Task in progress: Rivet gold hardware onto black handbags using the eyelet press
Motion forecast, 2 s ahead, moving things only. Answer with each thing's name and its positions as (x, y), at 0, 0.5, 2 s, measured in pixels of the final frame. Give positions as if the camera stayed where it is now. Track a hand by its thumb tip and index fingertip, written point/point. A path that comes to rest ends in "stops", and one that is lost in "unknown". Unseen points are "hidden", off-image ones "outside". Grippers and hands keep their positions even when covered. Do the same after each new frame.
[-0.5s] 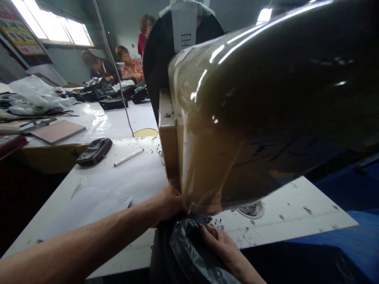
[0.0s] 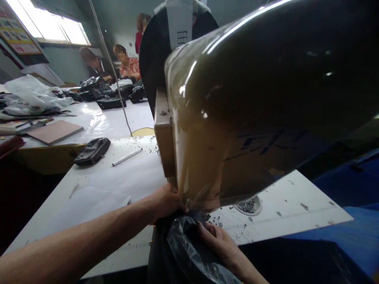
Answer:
black handbag with plastic wrap: (184, 251) (181, 257) outside
right hand: (197, 225)/(187, 235) (195, 229)/(185, 233) outside

